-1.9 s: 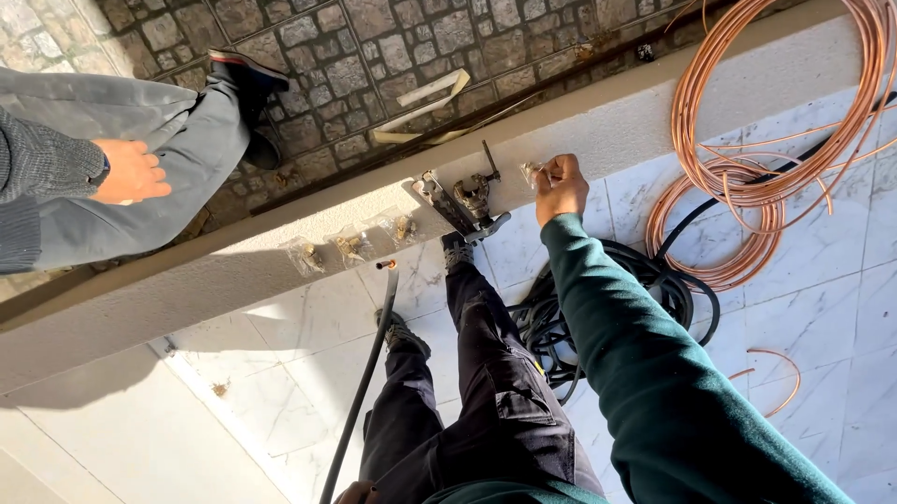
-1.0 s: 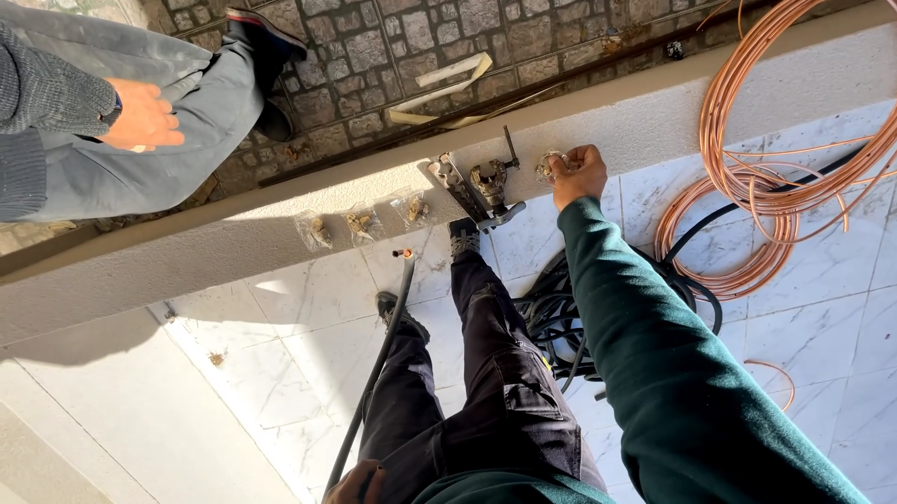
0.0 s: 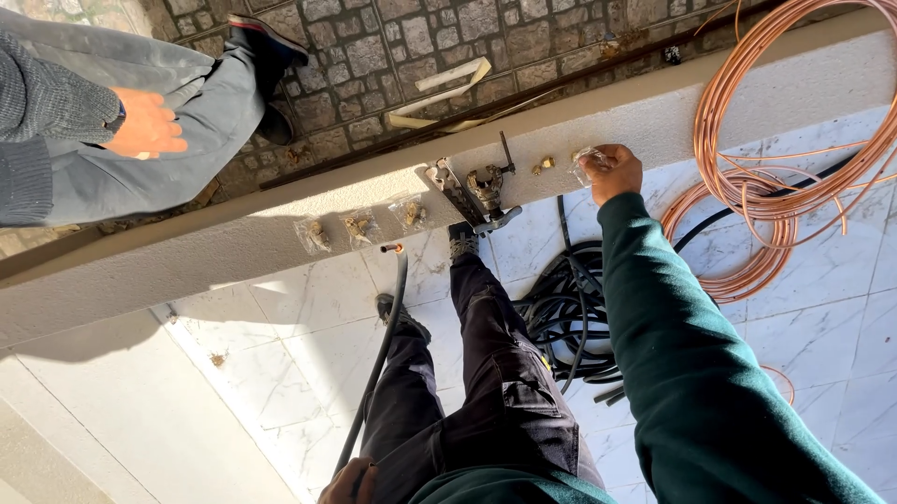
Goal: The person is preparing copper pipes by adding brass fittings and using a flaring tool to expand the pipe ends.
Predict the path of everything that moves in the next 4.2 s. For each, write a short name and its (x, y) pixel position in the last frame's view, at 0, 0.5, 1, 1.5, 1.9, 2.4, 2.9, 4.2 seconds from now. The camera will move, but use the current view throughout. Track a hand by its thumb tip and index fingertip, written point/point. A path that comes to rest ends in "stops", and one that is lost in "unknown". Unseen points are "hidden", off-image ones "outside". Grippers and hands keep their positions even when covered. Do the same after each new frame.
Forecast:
small clear plastic bag: (589, 162) (630, 141) stops
large brass flare nut: (547, 162) (547, 162) (543, 154) (527, 338) outside outside hidden hidden
copper pipe with black insulation: (370, 385) (369, 387) (373, 377) (395, 424) outside outside outside outside
left hand: (372, 467)/(372, 462) (370, 470)/(369, 465) (366, 466)/(365, 463) outside/(354, 482) outside outside outside outside
right hand: (581, 161)/(594, 152) (591, 144)/(615, 128) (540, 164)/(547, 155) (532, 348)/(534, 338) outside outside outside (443, 364)/(460, 351)

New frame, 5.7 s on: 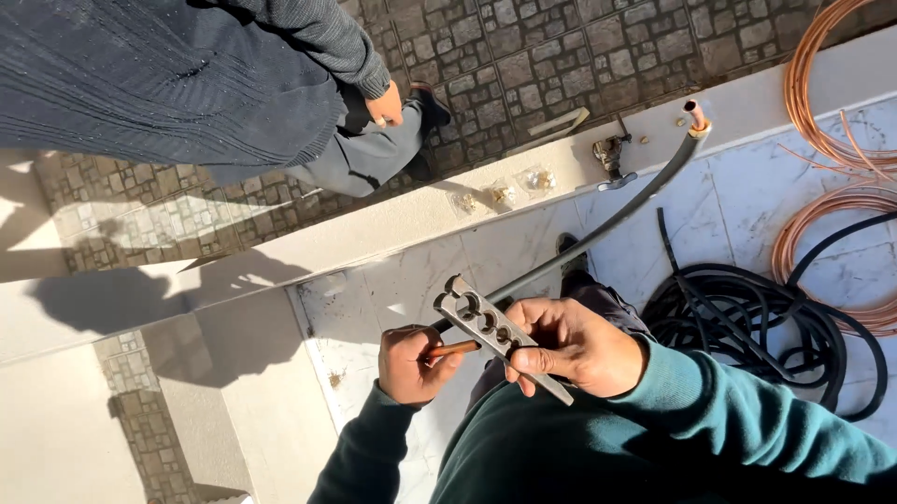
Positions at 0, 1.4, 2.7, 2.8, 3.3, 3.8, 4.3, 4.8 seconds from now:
copper pipe with black insulation: (526, 280) (550, 310) (568, 322) (568, 322) (567, 324) (550, 309) (543, 312) (538, 317)
metal flaring bar with holes: (496, 333) (447, 385) (450, 408) (453, 408) (457, 401) (455, 382) (460, 382) (456, 375)
left hand: (462, 354)/(428, 360) (448, 388)/(440, 359) (441, 405)/(436, 371) (443, 399)/(434, 368) (457, 402)/(447, 363) (463, 384)/(432, 369) (461, 374)/(433, 366) (458, 368)/(434, 362)
right hand: (517, 357)/(513, 355) (463, 421)/(421, 373) (473, 423)/(423, 404) (474, 423)/(422, 398) (475, 423)/(437, 418) (463, 421)/(431, 382) (465, 422)/(442, 378) (462, 416)/(444, 387)

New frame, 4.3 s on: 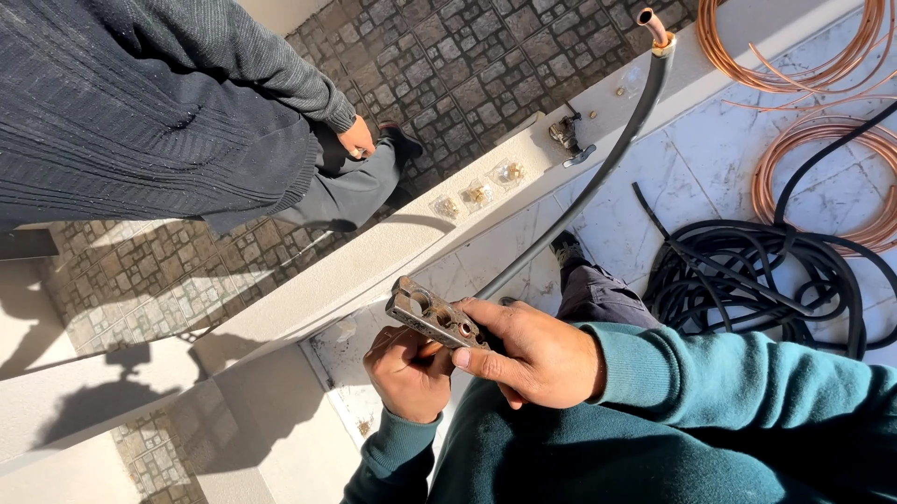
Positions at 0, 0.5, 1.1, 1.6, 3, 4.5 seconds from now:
copper pipe with black insulation: (521, 262) (518, 267) (530, 282) (529, 279) (512, 261) (449, 212)
metal flaring bar with holes: (447, 323) (442, 318) (448, 320) (452, 313) (462, 288) (413, 273)
flaring yoke with screw handle: (565, 134) (565, 134) (565, 134) (565, 134) (565, 134) (522, 147)
left hand: (459, 336)/(433, 339) (455, 332)/(434, 335) (417, 319)/(441, 304) (389, 238)/(433, 285) (467, 309)/(458, 299) (406, 286)/(439, 277)
right hand: (458, 357)/(434, 332) (456, 354)/(439, 340) (462, 349)/(463, 340) (456, 344)/(460, 320) (484, 316)/(468, 299) (516, 156)/(535, 144)

